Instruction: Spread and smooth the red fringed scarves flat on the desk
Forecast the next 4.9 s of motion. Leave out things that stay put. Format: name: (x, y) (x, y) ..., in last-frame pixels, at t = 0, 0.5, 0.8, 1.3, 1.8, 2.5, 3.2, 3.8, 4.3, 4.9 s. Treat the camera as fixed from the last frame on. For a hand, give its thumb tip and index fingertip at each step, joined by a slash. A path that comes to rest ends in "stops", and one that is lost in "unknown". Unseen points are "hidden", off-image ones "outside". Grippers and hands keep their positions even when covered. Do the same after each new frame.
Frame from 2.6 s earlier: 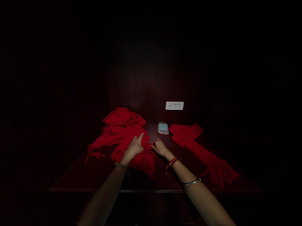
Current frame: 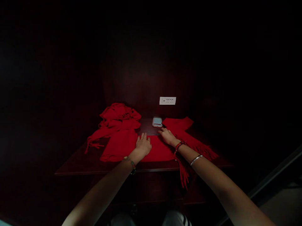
left hand: (149, 145)/(148, 139) (154, 144)/(150, 138) (158, 135)/(159, 133) (158, 135)/(160, 135) (158, 131)/(158, 130) (163, 139)/(161, 132) (151, 147)/(151, 141) stops
right hand: (162, 137)/(158, 133) (162, 138)/(162, 137) (167, 136)/(165, 132) (165, 137)/(162, 132) (168, 149)/(163, 141) (184, 134)/(183, 132) (166, 140)/(164, 140) (175, 140)/(174, 141) unknown

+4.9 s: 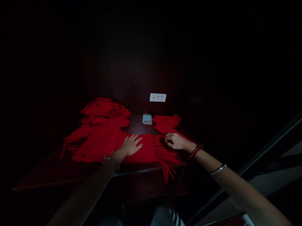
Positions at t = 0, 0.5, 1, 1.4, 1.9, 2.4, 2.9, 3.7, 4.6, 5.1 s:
right hand: (168, 144)/(166, 146) (172, 150)/(170, 152) (177, 150)/(177, 154) (161, 147)/(157, 148) (155, 141)/(153, 142) (160, 148)/(156, 148) (152, 145)/(152, 137) (111, 146)/(113, 136) (123, 146)/(122, 139) (126, 143)/(125, 140)

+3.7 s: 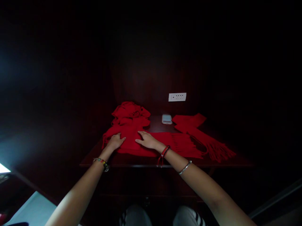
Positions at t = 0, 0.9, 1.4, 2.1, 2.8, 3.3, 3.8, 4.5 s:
red fringed scarf: (144, 144) (143, 143) (143, 143) (144, 143) (147, 144) (149, 142) (145, 144) (152, 145)
left hand: (125, 136)/(121, 133) (116, 136)/(116, 132) (122, 134)/(122, 129) (121, 138)/(121, 136) (148, 146)/(148, 138) (132, 141)/(129, 136) (120, 141)/(117, 138) (131, 127)/(130, 125)
right hand: (136, 141)/(137, 133) (146, 141)/(144, 136) (148, 139)/(146, 137) (152, 134)/(152, 132) (149, 134)/(148, 132) (154, 135)/(154, 131) (141, 127)/(140, 123) (139, 142)/(136, 137)

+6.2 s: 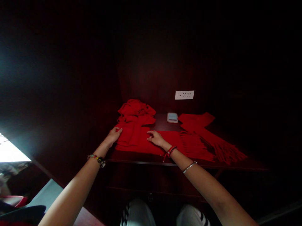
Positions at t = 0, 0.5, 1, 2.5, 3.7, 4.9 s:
red fringed scarf: (152, 142) (142, 140) (143, 137) (141, 141) (145, 142) (143, 143)
left hand: (123, 129)/(122, 129) (103, 119)/(105, 112) (156, 148)/(164, 145) (144, 154)/(147, 142) (160, 134)/(160, 132) (150, 139)/(149, 131)
right hand: (148, 139)/(146, 133) (165, 146)/(164, 137) (189, 152)/(180, 146) (188, 148)/(182, 149) (181, 130)/(183, 130) (193, 128)/(191, 131)

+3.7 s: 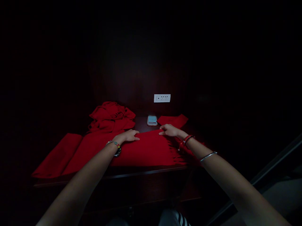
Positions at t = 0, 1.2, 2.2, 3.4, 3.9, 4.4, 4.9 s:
red fringed scarf: (122, 151) (120, 153) (120, 152) (114, 153) (114, 153) (115, 152) (110, 151)
left hand: (139, 140)/(139, 137) (128, 147)/(127, 138) (118, 137)/(122, 129) (98, 124)/(99, 125) (106, 131)/(104, 131) (119, 148)/(127, 137) (145, 144)/(144, 139)
right hand: (159, 134)/(161, 134) (170, 131)/(169, 134) (167, 135)/(169, 135) (153, 141)/(152, 138) (154, 145)/(152, 144) (176, 134)/(177, 133) (162, 154)/(158, 154)

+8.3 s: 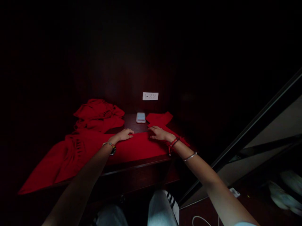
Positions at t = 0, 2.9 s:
left hand: (132, 136)/(134, 136) (102, 140)/(104, 139)
right hand: (152, 137)/(149, 130) (163, 129)/(160, 128)

